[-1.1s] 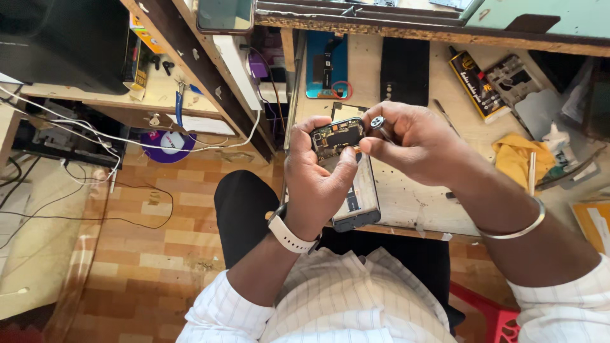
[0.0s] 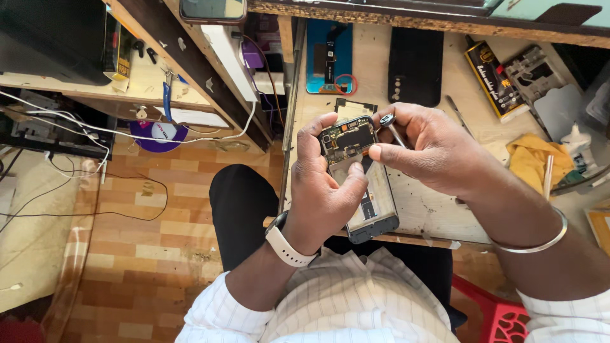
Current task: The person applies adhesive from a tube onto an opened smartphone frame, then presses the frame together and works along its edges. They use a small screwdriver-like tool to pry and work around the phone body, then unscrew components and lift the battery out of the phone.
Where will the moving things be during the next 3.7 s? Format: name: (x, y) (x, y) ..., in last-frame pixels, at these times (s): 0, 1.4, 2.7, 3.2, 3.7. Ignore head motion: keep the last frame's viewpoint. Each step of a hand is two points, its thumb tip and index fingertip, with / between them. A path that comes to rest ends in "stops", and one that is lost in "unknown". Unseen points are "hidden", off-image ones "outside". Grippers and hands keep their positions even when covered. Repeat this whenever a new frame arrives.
opened smartphone frame: (361, 179) (371, 188) (352, 197) (339, 204) (348, 203)
small silver screwdriver: (395, 131) (391, 141) (423, 161) hidden hidden
flat phone battery: (355, 111) (355, 111) (355, 111) (356, 145) (377, 152)
left hand: (357, 167)/(332, 116) (368, 176)/(339, 128) (349, 180)/(317, 134) (327, 187)/(300, 137) (334, 181)/(305, 140)
right hand: (375, 151)/(368, 135) (375, 160)/(367, 153) (425, 120)/(437, 119) (363, 188)/(372, 124) (396, 145)/(394, 124)

